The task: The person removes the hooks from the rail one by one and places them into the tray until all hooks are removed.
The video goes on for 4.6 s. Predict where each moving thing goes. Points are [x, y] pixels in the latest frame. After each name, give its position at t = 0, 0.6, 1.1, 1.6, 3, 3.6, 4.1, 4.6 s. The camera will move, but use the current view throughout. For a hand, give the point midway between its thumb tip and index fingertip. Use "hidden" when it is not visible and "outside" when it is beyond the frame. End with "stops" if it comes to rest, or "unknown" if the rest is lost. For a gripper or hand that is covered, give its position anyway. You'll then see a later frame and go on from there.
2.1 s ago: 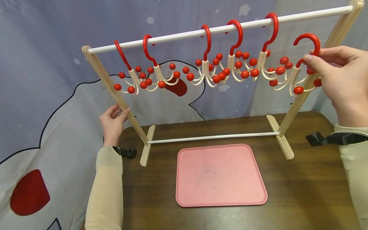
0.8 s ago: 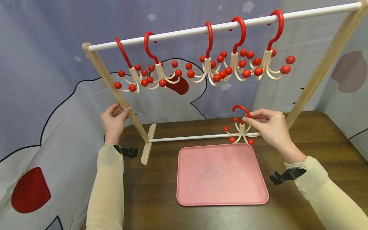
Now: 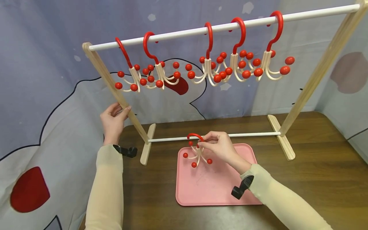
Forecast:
red and cream multi-prong hook: [198, 151] [191, 156] stops
right hand: [198, 143] [190, 147] [189, 148] [196, 147] [277, 104] [304, 60] [282, 39] unknown

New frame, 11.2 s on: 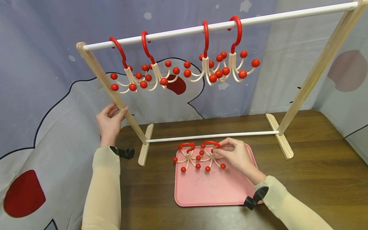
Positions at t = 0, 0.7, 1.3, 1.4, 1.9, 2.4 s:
right hand: [213, 148] [234, 118] [267, 75] [267, 68] [244, 47] unknown

